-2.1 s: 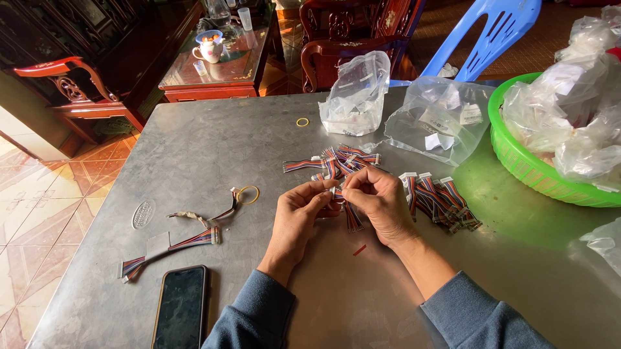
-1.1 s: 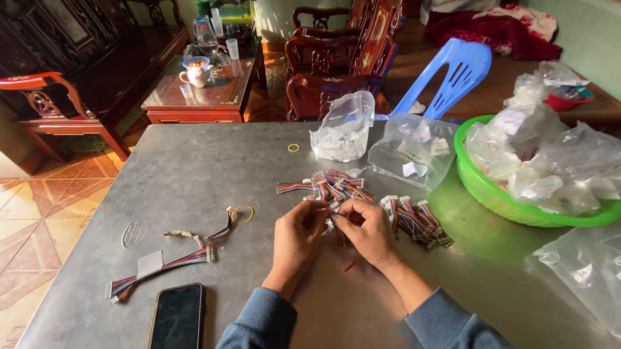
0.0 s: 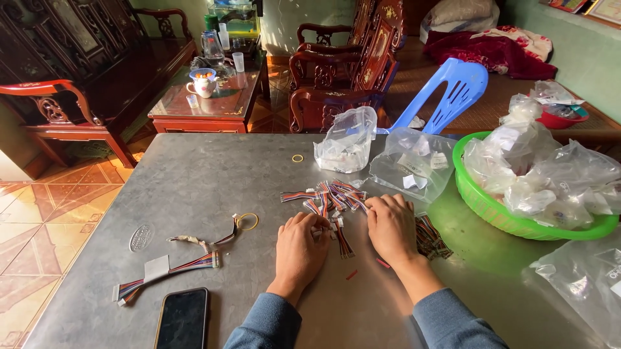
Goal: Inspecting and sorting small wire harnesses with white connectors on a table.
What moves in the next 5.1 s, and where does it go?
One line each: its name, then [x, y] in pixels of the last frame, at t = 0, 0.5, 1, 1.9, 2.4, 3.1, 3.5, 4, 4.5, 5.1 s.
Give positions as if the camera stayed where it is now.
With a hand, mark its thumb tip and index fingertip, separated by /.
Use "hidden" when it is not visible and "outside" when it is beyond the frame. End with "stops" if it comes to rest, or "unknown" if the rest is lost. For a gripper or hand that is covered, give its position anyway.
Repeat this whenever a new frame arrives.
multicolored wire harness with white connectors: hidden [333, 218] [336, 221] [348, 227] [340, 217] [355, 211] [360, 215] [350, 211] [344, 216] [342, 218]
left hand: [325, 234]/[327, 230] [327, 222]/[328, 215] [336, 225]/[340, 230] [347, 239]/[349, 246] [345, 234]/[343, 236] [309, 227]/[313, 222] [320, 237]/[317, 233] [331, 223]/[327, 214] [328, 217]/[327, 208] [328, 222]/[329, 208]
right hand: [370, 214]/[367, 208] [353, 214]/[345, 214] [335, 222]/[337, 225] [345, 215]/[353, 219] [359, 198]/[347, 209] [352, 205]/[351, 207] [349, 208]/[350, 211] [342, 216]/[345, 216] [337, 224]/[339, 220] [340, 227]/[343, 225]

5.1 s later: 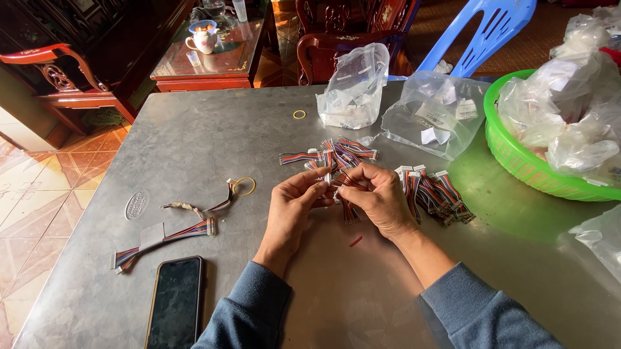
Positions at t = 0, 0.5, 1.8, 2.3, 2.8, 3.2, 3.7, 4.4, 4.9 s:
left hand: [326, 185]/[329, 169] [328, 187]/[330, 172] [331, 183]/[332, 183] [329, 188]/[330, 173] [329, 190]/[333, 172] [328, 190]/[332, 173] [332, 181]/[333, 180] [330, 190]/[333, 173] [329, 190]/[332, 173]

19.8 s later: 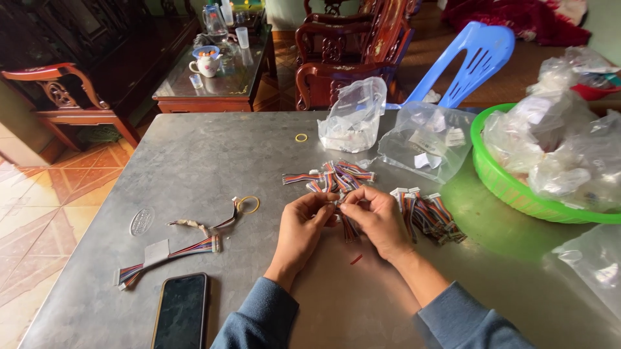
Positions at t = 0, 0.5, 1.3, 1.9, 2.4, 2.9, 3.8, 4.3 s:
multicolored wire harness with white connectors: [338, 206] [401, 211] [409, 210] stops
multicolored wire harness with white connector: [348, 229] [348, 229] [356, 230] [343, 203] [340, 204] [339, 207] [350, 207] [359, 208]
small white plastic connector: [336, 203] [396, 192] stops
left hand: [332, 206]/[338, 198] [321, 210]/[325, 196] [328, 220]/[331, 215] [332, 207]/[331, 192] [338, 210]/[343, 213] [338, 219]/[341, 220] [350, 221]/[354, 225] [356, 227]/[358, 229]
right hand: [344, 209]/[346, 210] [398, 199]/[403, 202] [356, 221]/[364, 224] [353, 201]/[353, 193] [339, 204]/[340, 208] [337, 207]/[340, 215] [346, 200]/[353, 205] [358, 189]/[364, 196]

